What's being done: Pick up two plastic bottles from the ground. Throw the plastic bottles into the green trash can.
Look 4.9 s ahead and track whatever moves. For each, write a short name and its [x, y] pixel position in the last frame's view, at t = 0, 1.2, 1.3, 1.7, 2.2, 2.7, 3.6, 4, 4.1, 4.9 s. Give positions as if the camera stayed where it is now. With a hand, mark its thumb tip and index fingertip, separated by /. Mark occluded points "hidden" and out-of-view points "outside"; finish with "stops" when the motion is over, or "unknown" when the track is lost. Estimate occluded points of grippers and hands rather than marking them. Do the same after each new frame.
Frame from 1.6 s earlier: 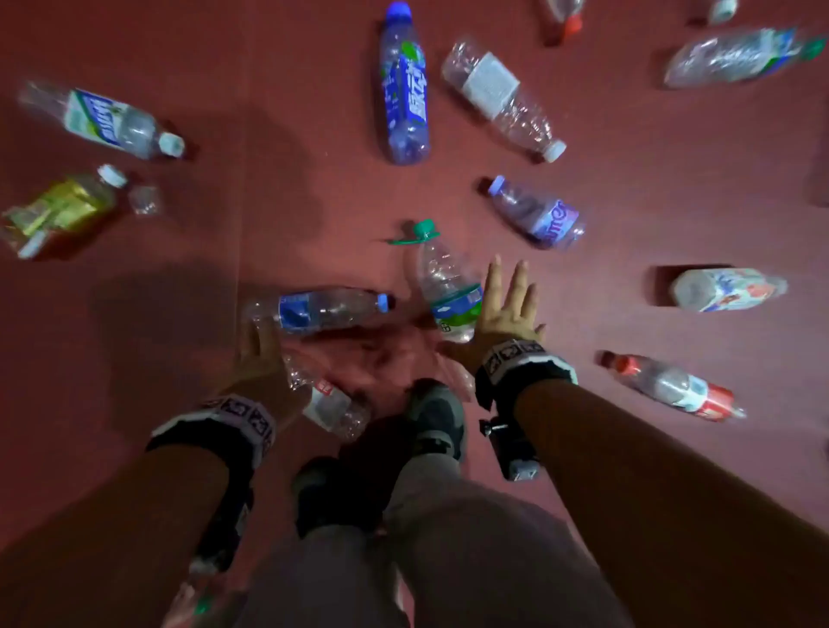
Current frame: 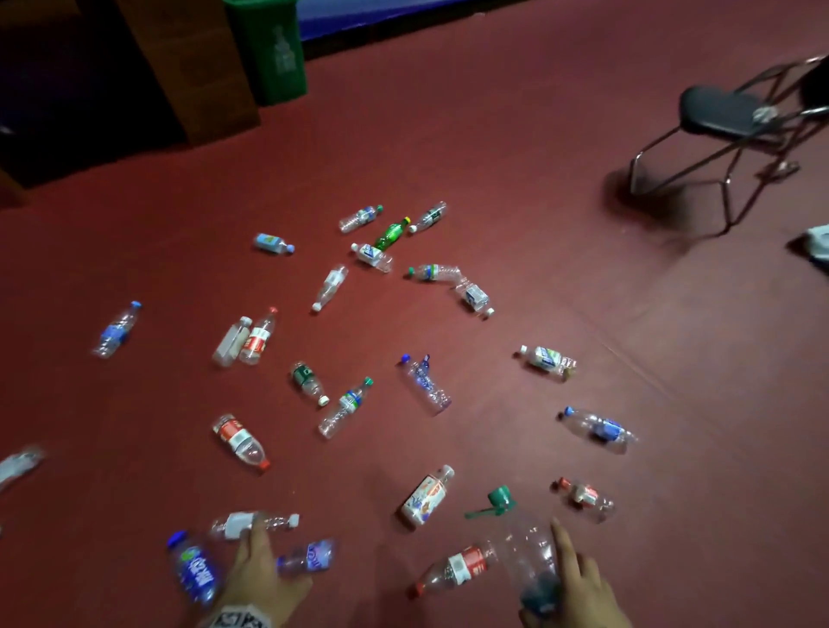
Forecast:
clear bottle with green cap and carry handle: [528, 559] [457, 343] [458, 345] [448, 341] [464, 180] outside outside outside outside outside
green-capped bottle with blue-green label: [345, 408] [345, 408] [345, 408] [351, 391] [261, 174] outside outside outside outside outside
left hand: [308, 587]/[252, 507] [367, 396]/[339, 367] [372, 406]/[346, 380] [361, 396]/[343, 385] [274, 189]/[247, 175] outside outside outside outside outside
right hand: [502, 607]/[554, 514] [451, 346]/[450, 311] [451, 347]/[451, 314] [442, 344]/[441, 310] [432, 162]/[463, 117] outside outside outside outside outside

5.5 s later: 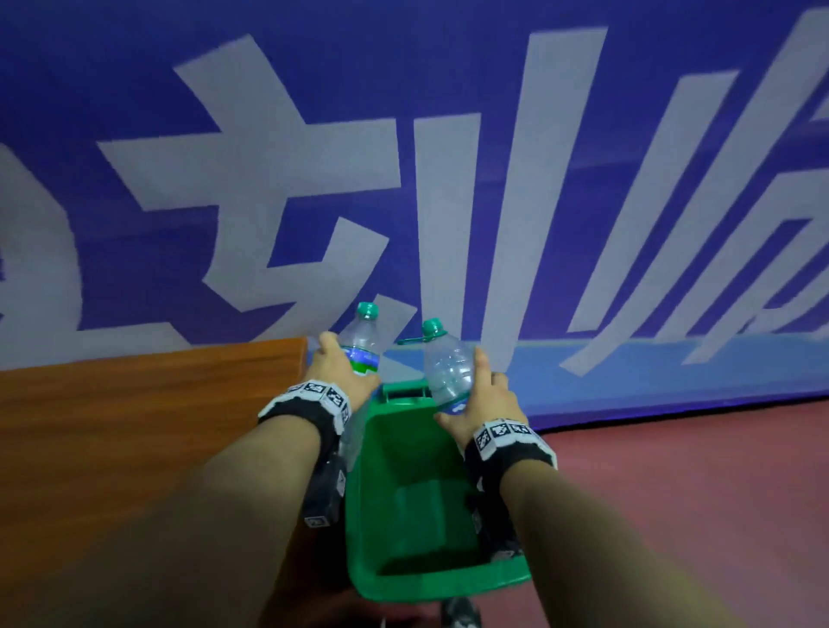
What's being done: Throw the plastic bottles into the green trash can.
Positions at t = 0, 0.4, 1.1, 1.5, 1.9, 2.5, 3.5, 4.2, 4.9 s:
clear bottle with green cap and carry handle: [448, 370] [443, 427] [447, 520] [447, 520] hidden hidden hidden hidden hidden
green-capped bottle with blue-green label: [359, 356] [368, 403] [385, 442] [431, 475] hidden hidden hidden hidden hidden
left hand: [376, 378]/[338, 344] [386, 407]/[351, 387] [396, 428]/[359, 412] [400, 414]/[349, 382] outside unknown
right hand: [438, 415]/[481, 347] [432, 431]/[468, 380] [458, 441]/[483, 392] [478, 425]/[504, 370] [232, 580]/[228, 460] unknown

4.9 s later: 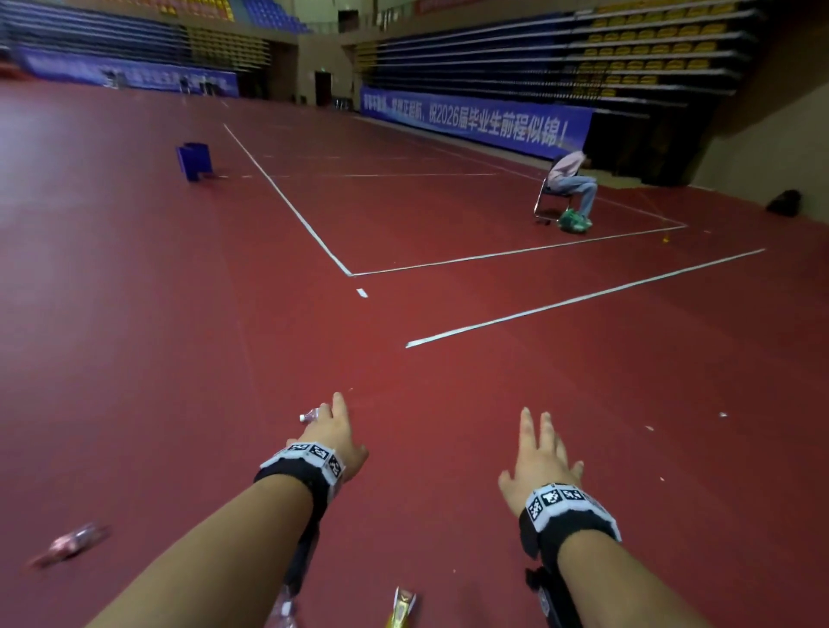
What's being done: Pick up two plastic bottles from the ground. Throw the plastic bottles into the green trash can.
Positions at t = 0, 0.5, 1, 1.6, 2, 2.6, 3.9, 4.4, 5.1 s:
small clear bottle with white cap and white label: [312, 416] [312, 416] [312, 416] [312, 416] [312, 416] [326, 411] [256, 421] [253, 406] outside
tall green-capped bottle with blue-green label: [304, 463] [304, 463] [304, 463] [304, 463] [304, 463] [304, 463] [300, 465] [268, 456] [42, 245]
left hand: [364, 444]/[335, 388] [330, 298]/[301, 273] [278, 281]/[251, 267] [266, 349]/[241, 352] [307, 435]/[274, 448] [302, 445]/[267, 459] [306, 447]/[300, 478] [276, 441]/[275, 462] [52, 244]/[47, 253]
right hand: [504, 468]/[532, 405] [421, 294]/[432, 260] [360, 268]/[361, 240] [310, 321]/[304, 304] [323, 395]/[306, 386] [332, 405]/[328, 403] [265, 412]/[247, 422] [264, 398]/[241, 408] [31, 238]/outside

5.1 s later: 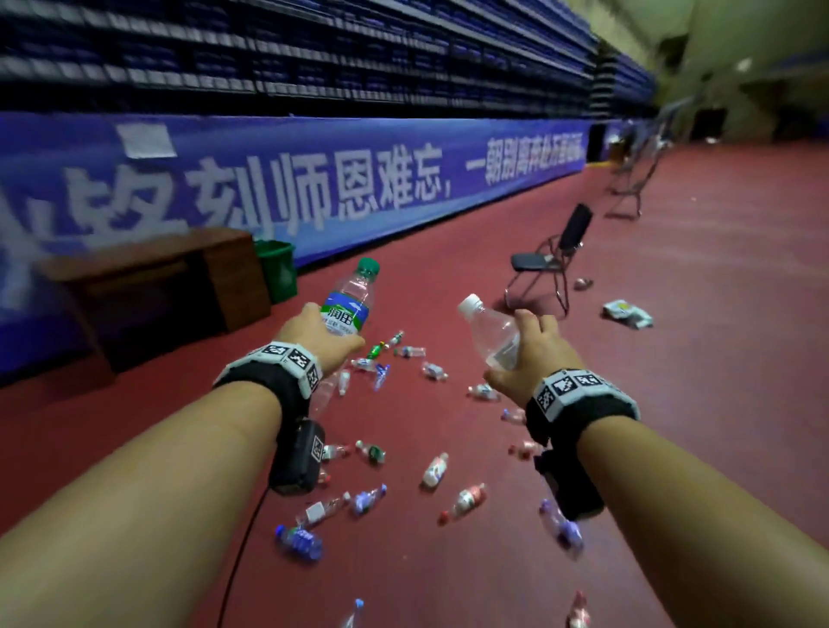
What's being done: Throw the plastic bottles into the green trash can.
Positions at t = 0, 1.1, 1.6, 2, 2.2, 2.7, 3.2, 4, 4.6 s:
small clear bottle with white cap and white label: [496, 337] [383, 245] [372, 217] [334, 201] [317, 181] [267, 152] [251, 166] [262, 193] [263, 209]
tall green-capped bottle with blue-green label: [341, 324] [289, 233] [299, 205] [283, 196] [280, 171] [247, 147] [220, 160] [235, 184] [243, 199]
left hand: [361, 338]/[327, 324] [302, 246]/[277, 243] [300, 219]/[280, 220] [286, 210]/[269, 210] [282, 185]/[267, 184] [246, 154]/[233, 152] [221, 166]/[211, 169] [241, 191]/[232, 193] [247, 206]/[238, 207]
right hand: [484, 375]/[513, 319] [377, 254]/[389, 232] [369, 223]/[374, 207] [333, 204]/[337, 192] [316, 184]/[320, 173] [267, 157]/[270, 146] [246, 169]/[255, 160] [259, 196]/[266, 188] [259, 208]/[266, 204]

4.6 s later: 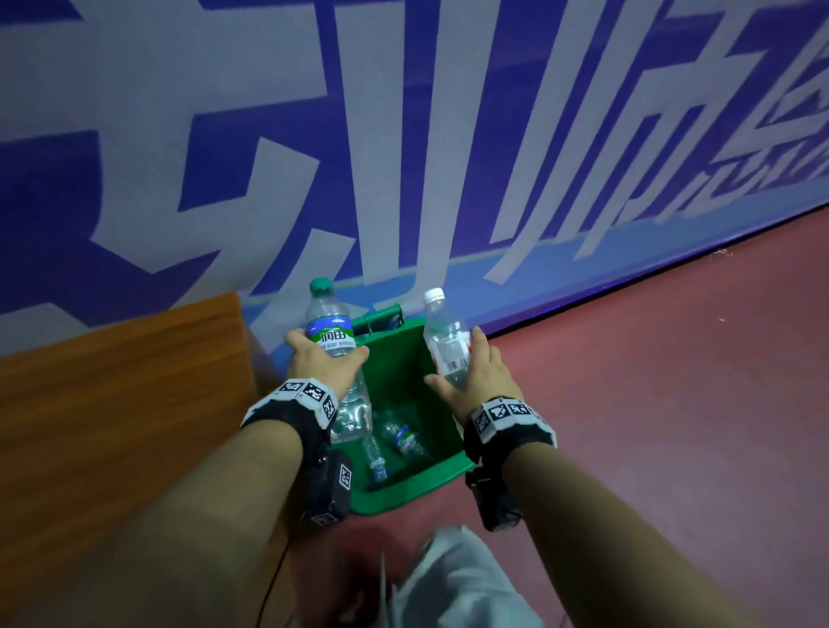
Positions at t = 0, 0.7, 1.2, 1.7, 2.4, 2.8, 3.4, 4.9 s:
small clear bottle with white cap and white label: [448, 342] [462, 360] hidden hidden hidden hidden hidden hidden
tall green-capped bottle with blue-green label: [337, 359] [386, 301] [431, 423] hidden hidden hidden hidden hidden
left hand: [365, 351]/[314, 338] [397, 297]/[357, 301] [204, 348]/[76, 396] unknown
right hand: [429, 377]/[476, 329] [431, 280]/[444, 246] [269, 314]/[260, 251] unknown

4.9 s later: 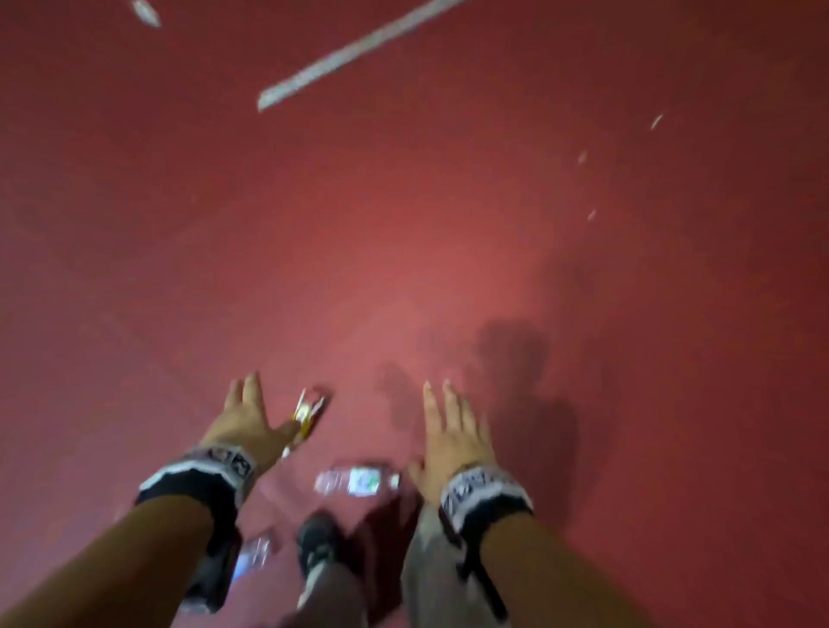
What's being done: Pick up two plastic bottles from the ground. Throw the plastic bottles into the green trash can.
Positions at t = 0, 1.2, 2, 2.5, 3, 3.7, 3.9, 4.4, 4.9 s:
square clear bottle with blue and white label: [358, 482] [339, 421] [347, 382] [333, 293] hidden hidden hidden hidden hidden
bottle with yellow and red label: [306, 417] [306, 417] [313, 419] [199, 295] hidden hidden hidden hidden hidden
left hand: [296, 414]/[244, 369] [289, 467]/[254, 445] [325, 425]/[303, 421] [216, 327]/[177, 291] unknown
right hand: [411, 453]/[433, 378] [343, 449]/[352, 402] [356, 395]/[355, 368] [342, 322]/[355, 276] unknown

